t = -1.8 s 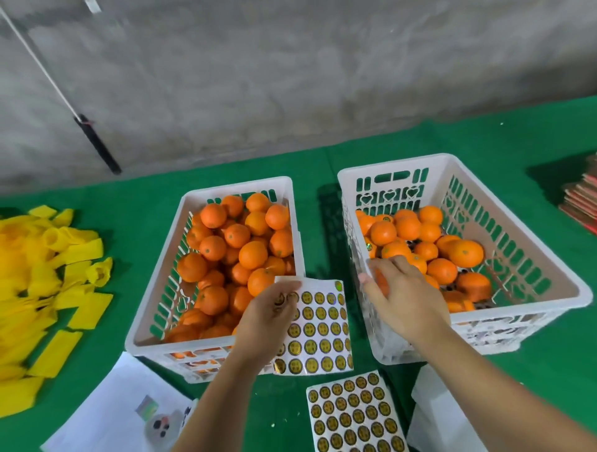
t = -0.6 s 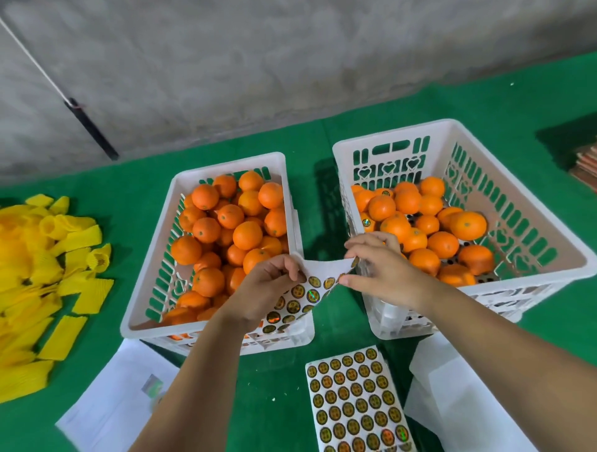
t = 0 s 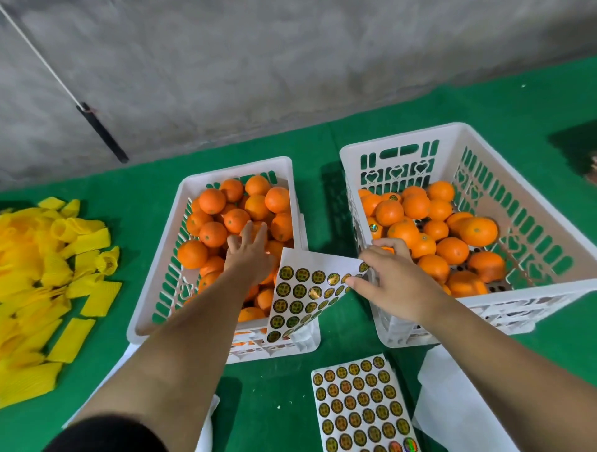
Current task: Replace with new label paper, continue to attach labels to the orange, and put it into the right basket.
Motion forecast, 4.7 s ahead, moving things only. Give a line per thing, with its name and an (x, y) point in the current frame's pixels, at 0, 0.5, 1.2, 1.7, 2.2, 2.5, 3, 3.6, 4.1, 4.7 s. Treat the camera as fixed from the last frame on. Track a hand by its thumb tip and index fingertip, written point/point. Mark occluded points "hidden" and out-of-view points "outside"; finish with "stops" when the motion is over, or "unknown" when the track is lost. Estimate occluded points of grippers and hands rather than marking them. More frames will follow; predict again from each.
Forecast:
sheet of round holographic labels: (309, 292) (310, 291) (319, 315) (333, 318) (330, 308) (331, 311) (312, 317) (316, 297) (313, 307) (184, 281)
orange: (258, 232) (248, 240) (282, 294) (292, 293) (297, 286) (301, 283) (304, 280) (290, 273) (310, 296) (289, 283)
left hand: (272, 257)/(262, 222) (262, 239)/(233, 219) (292, 308)/(284, 270) (302, 309)/(294, 280) (301, 304)/(292, 275) (309, 310)/(295, 278) (309, 312)/(293, 276) (290, 299)/(285, 271) (313, 346)/(283, 291) (197, 367)/(171, 267)
right hand: (349, 278)/(359, 270) (351, 274)/(361, 268) (361, 290)/(361, 292) (366, 308)/(360, 279) (375, 275)/(357, 279) (372, 263)/(360, 262) (313, 282)/(304, 281) (292, 322)/(281, 270) (294, 288)/(292, 299) (192, 285)/(200, 288)

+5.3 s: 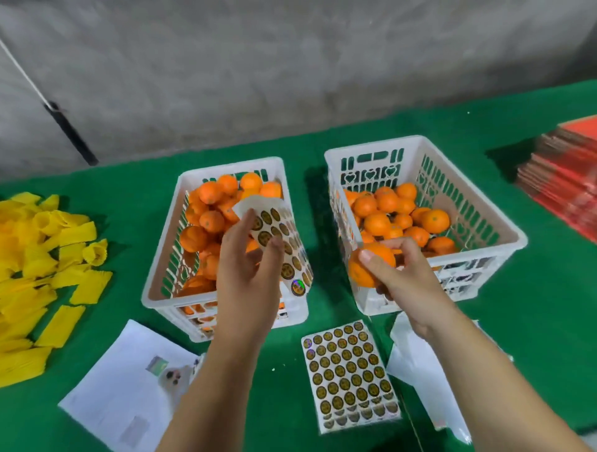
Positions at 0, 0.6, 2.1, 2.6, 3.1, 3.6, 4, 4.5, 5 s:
sheet of round holographic labels: (278, 244) (352, 246) (323, 250) (290, 250) (238, 207) (163, 107) (140, 132) (142, 149) (130, 165)
orange: (371, 265) (404, 217) (404, 217) (404, 217) hidden hidden hidden hidden hidden
orange: (258, 249) (258, 249) (245, 234) (243, 252) (171, 218) outside outside outside outside
left hand: (276, 236)/(254, 206) (336, 225)/(339, 216) (264, 229)/(236, 227) (247, 250)/(259, 228) (188, 227)/(195, 178) (15, 141)/(67, 62) outside/(52, 82) outside/(72, 106) outside/(52, 105)
right hand: (364, 252)/(374, 245) (369, 224)/(355, 240) (326, 232)/(328, 228) (285, 204)/(281, 201) (244, 160)/(256, 101) (185, 57)/outside (146, 53)/outside (135, 72)/(137, 21) (152, 55)/(126, 30)

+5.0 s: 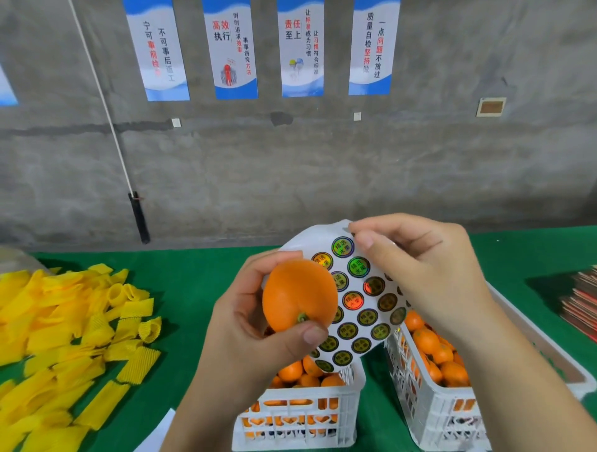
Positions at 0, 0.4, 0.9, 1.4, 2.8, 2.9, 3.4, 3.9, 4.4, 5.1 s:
sheet of round holographic labels: (349, 294) (345, 298) (348, 283) (349, 285) (327, 239) (329, 238) (335, 247) (346, 245) (354, 249) (349, 332)
orange: (299, 297) (301, 298) (316, 302) (319, 315) (321, 294) (324, 295) (330, 304) (334, 302) (341, 300) (402, 295)
left hand: (323, 322)/(298, 254) (324, 331)/(294, 257) (342, 341)/(307, 258) (342, 355)/(314, 266) (346, 324)/(322, 252) (350, 325)/(326, 253) (358, 338)/(335, 265) (359, 337)/(341, 264) (375, 335)/(342, 262) (333, 311)/(332, 296)
right hand: (358, 237)/(351, 227) (355, 241)/(348, 233) (359, 250)/(358, 227) (365, 251)/(361, 227) (329, 259)/(320, 263) (338, 253)/(323, 265) (343, 251)/(328, 272) (330, 266)/(333, 272) (350, 258)/(338, 269) (400, 293)/(396, 301)

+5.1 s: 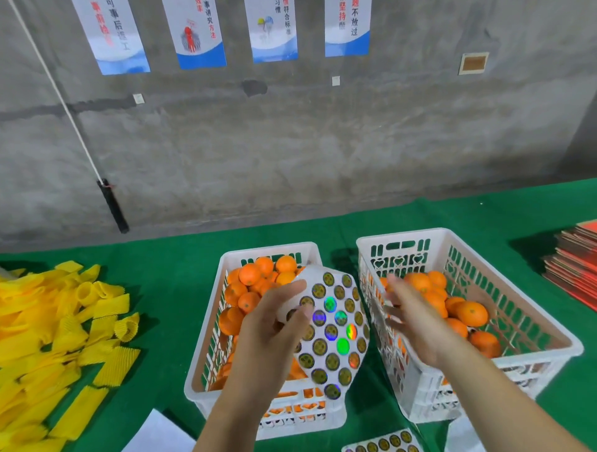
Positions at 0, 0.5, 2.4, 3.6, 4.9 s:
sheet of round holographic labels: (326, 328) (314, 340) (344, 288) (450, 281) (402, 256)
orange: (387, 280) (432, 276) stops
orange: hidden hidden (306, 300) (418, 315) (400, 306)
left hand: (307, 306)/(306, 288) (278, 318)/(282, 305) (365, 337)/(336, 336) (520, 352)/(418, 283) (452, 332)/(419, 278)
right hand: (383, 275)/(380, 281) (350, 320)/(339, 322) (388, 290)/(393, 248) (469, 282)/(474, 269) (436, 306)/(445, 309)

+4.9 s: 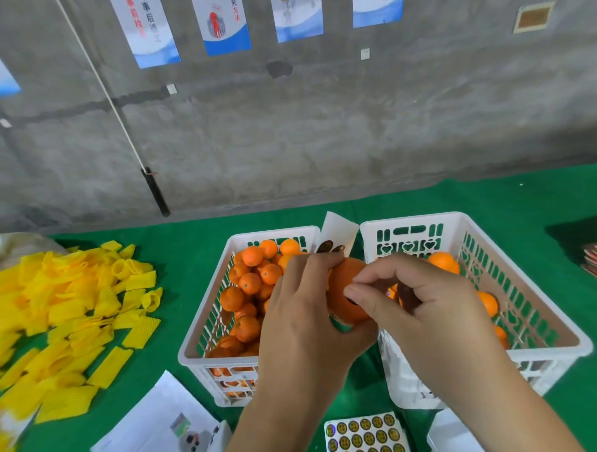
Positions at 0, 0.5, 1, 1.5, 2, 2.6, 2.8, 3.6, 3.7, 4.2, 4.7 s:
sheet of round holographic labels: (336, 240) (336, 245) (348, 255) (370, 333) (363, 334) (366, 333) (359, 334) (305, 364) (301, 364) (290, 355) (295, 346)
orange: (351, 291) (356, 296) (362, 305) (412, 314) (459, 316) (463, 323) stops
orange: (232, 299) (232, 299) (232, 299) (232, 299) (232, 299) (232, 299) (232, 299) (232, 299) (232, 299) (229, 298) (225, 348)
left hand: (381, 318)/(350, 262) (388, 323)/(352, 264) (393, 331)/(360, 275) (369, 321)/(361, 304) (354, 316)/(352, 317) (356, 316)/(352, 314) (345, 323)/(351, 311) (258, 338)/(253, 315) (257, 327)/(253, 302) (230, 323)/(241, 289) (215, 341)/(235, 327)
right hand: (345, 291)/(355, 294) (364, 267)/(358, 265) (383, 265)/(370, 283) (397, 288)/(403, 294) (448, 315)/(466, 299) (443, 316)/(447, 326) (397, 318)/(390, 325) (330, 371)/(321, 365) (327, 371)/(316, 369) (315, 358)/(307, 350) (318, 349)/(309, 338)

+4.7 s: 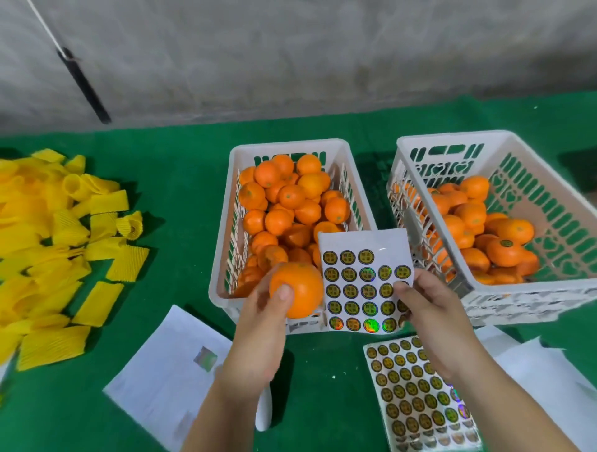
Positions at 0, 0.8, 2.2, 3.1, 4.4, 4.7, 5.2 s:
sheet of round holographic labels: (366, 281) (513, 305) (399, 369) (395, 388) (402, 366) (403, 366) (399, 350)
orange: (296, 290) (490, 337) (398, 388) (364, 352) (399, 360) (399, 358) (486, 259)
left hand: (300, 286)/(290, 262) (558, 350)/(459, 302) (429, 398)/(377, 327) (351, 332)/(349, 303) (400, 336)/(393, 301) (400, 335)/(385, 297) (380, 322)/(369, 287)
right hand: (397, 285)/(387, 272) (536, 296)/(561, 261) (413, 346)/(404, 331) (398, 368)/(401, 370) (417, 328)/(390, 327) (405, 343)/(386, 330) (467, 271)/(478, 249)

